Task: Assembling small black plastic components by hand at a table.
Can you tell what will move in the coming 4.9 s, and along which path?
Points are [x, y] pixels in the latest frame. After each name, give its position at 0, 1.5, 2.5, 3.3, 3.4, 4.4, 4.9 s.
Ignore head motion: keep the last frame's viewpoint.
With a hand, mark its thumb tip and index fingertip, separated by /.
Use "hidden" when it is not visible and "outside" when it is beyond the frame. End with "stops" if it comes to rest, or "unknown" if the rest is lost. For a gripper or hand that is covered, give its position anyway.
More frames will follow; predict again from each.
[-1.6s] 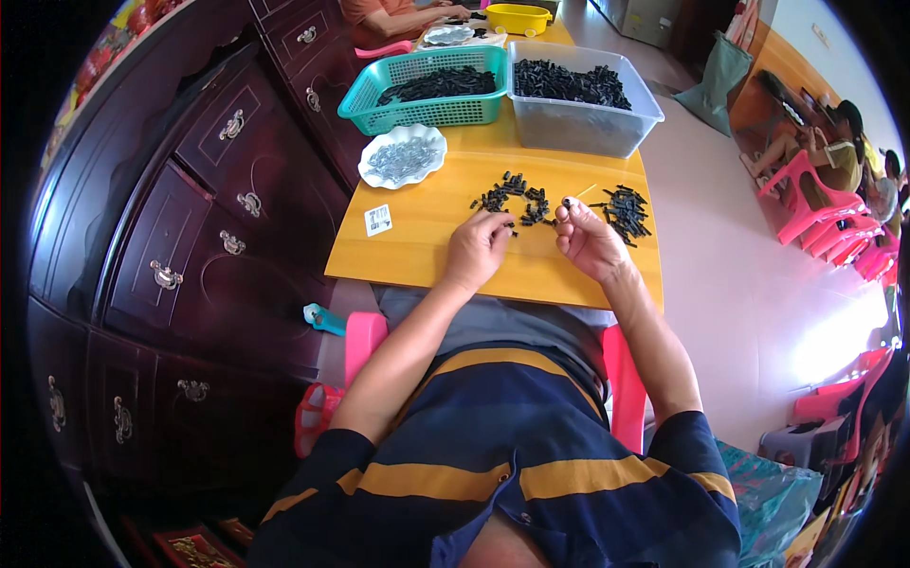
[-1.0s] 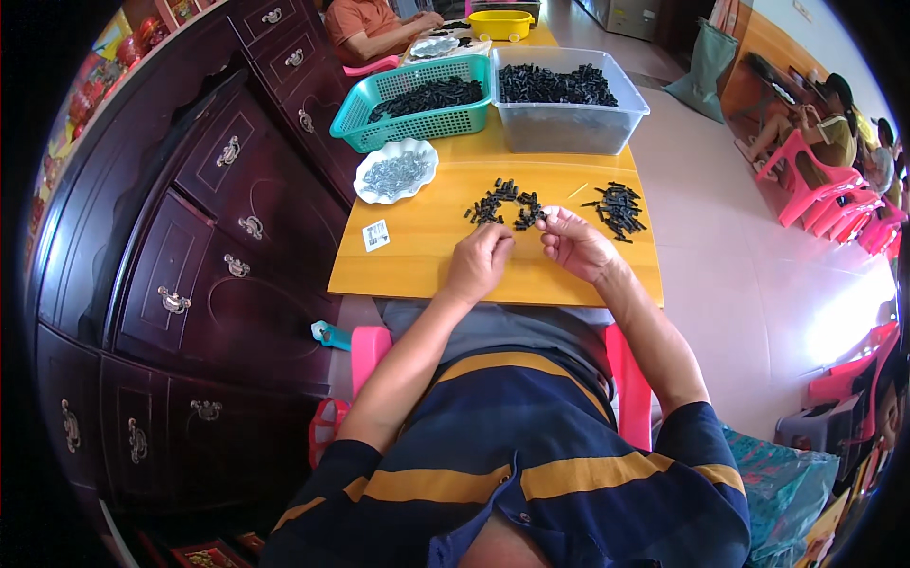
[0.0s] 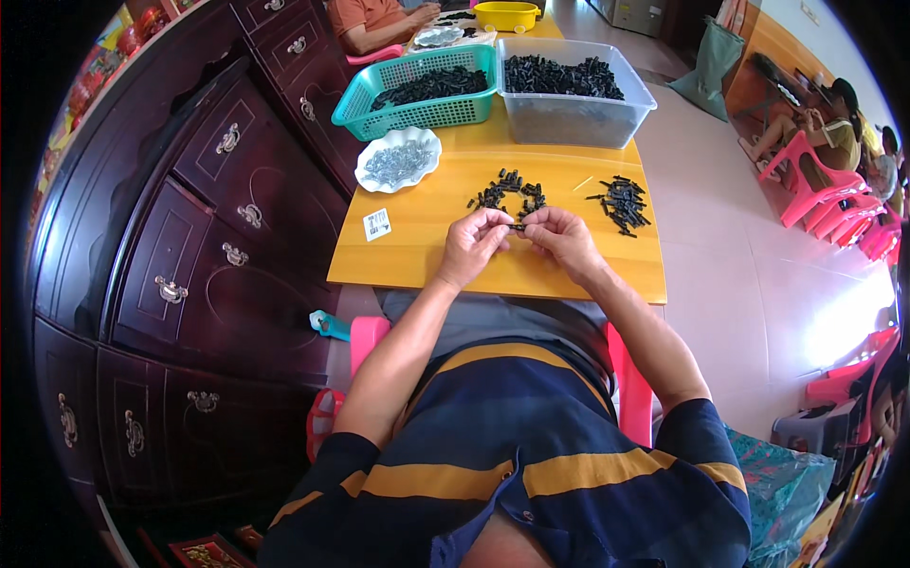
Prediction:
small black plastic component: [522, 227] [522, 235] hidden [519, 244] [521, 246] [533, 220] [533, 220]
left hand: [506, 227]/[510, 223] [523, 248]/[529, 220] [530, 258]/[528, 229] [531, 259]/[527, 237] [533, 259]/[530, 239] [505, 284]/[509, 282] [439, 141]/[442, 106]

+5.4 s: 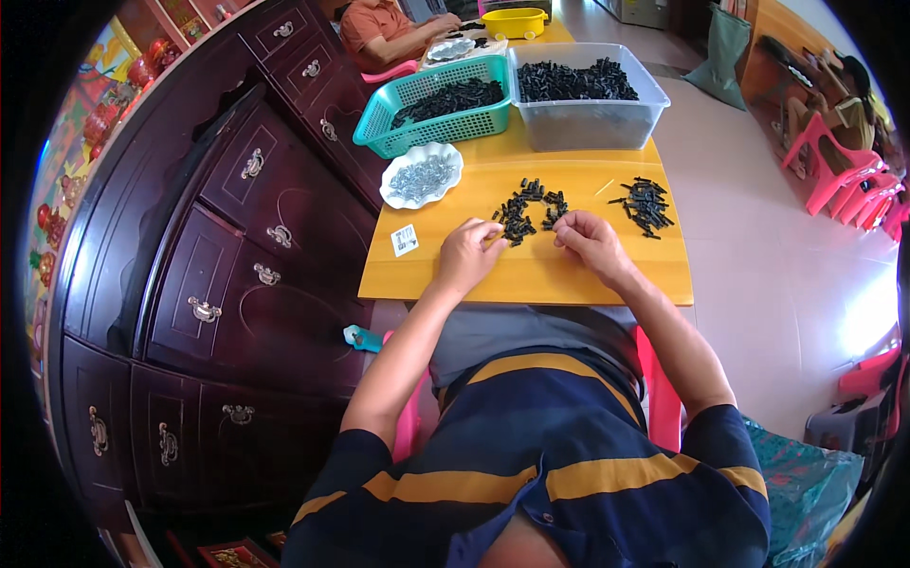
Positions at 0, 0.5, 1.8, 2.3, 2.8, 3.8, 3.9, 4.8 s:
small black plastic component: hidden hidden [585, 203] [583, 205] [568, 210] [565, 213] [567, 212] [559, 223]
left hand: [502, 240]/[499, 231] [510, 232]/[506, 227] [538, 201]/[541, 200] [542, 202]/[539, 202] [539, 179]/[538, 180] [544, 208]/[546, 198] [524, 213]/[525, 204] [512, 249]/[508, 250]
right hand: [560, 228]/[556, 231] [555, 234]/[551, 238] [592, 201]/[589, 203] [589, 204]/[586, 204] [578, 211]/[572, 207] [575, 215]/[570, 212] [577, 213]/[572, 210] [569, 222]/[564, 218]

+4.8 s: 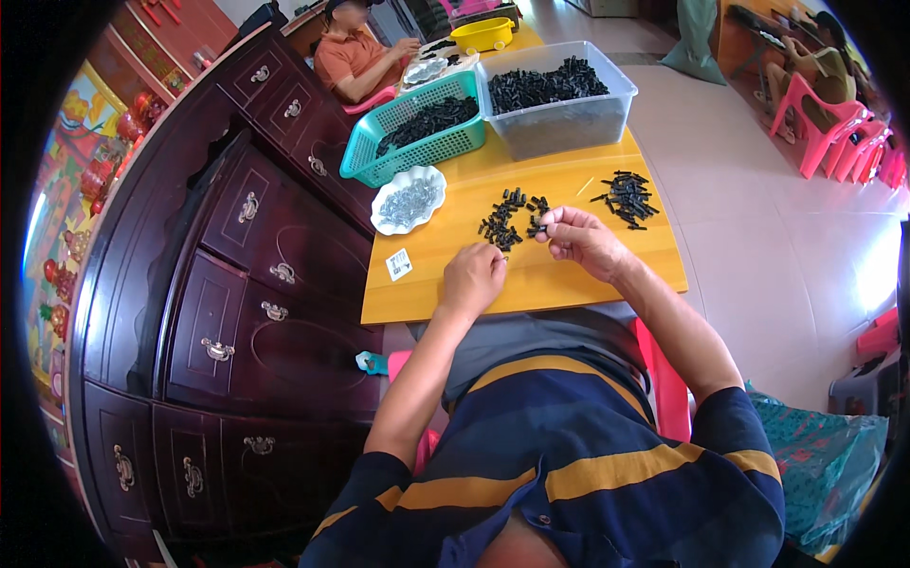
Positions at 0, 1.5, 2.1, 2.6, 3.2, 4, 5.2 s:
small black plastic component: [542, 229] [525, 256] [522, 254] [528, 250] stops
left hand: [501, 260]/[497, 261] [515, 257]/[515, 257] [524, 263]/[519, 249] [530, 268]/[524, 247] [543, 282]/[539, 246] [538, 268]/[532, 242] [539, 258]/[532, 240]
right hand: [550, 227]/[546, 223] [533, 258]/[531, 252] [534, 250]/[529, 246] [538, 240]/[532, 239] [532, 249]/[527, 241] [536, 247]/[526, 255] [541, 244]/[527, 256]

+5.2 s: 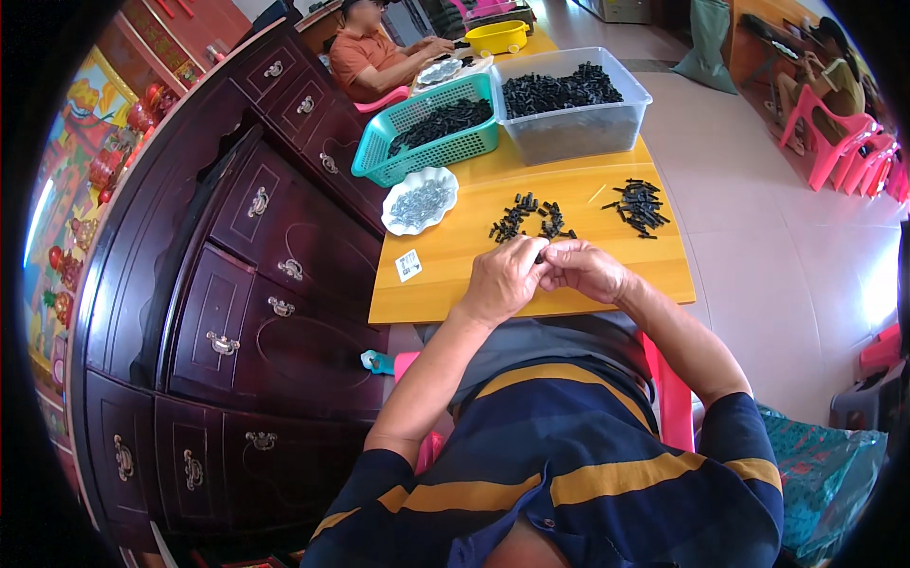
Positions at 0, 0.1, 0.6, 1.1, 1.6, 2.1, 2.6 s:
left hand: [549, 264]/[544, 246] [549, 263]/[543, 246] [549, 262]/[545, 243] [549, 269]/[547, 243] [442, 197]/[442, 191] [465, 196]/[466, 190] [483, 255]/[486, 251]
right hand: [551, 250]/[537, 261] [550, 250]/[538, 263] [550, 248]/[537, 261] [544, 254]/[538, 267] [544, 256]/[539, 271] [539, 271]/[538, 278] [539, 260]/[539, 267]

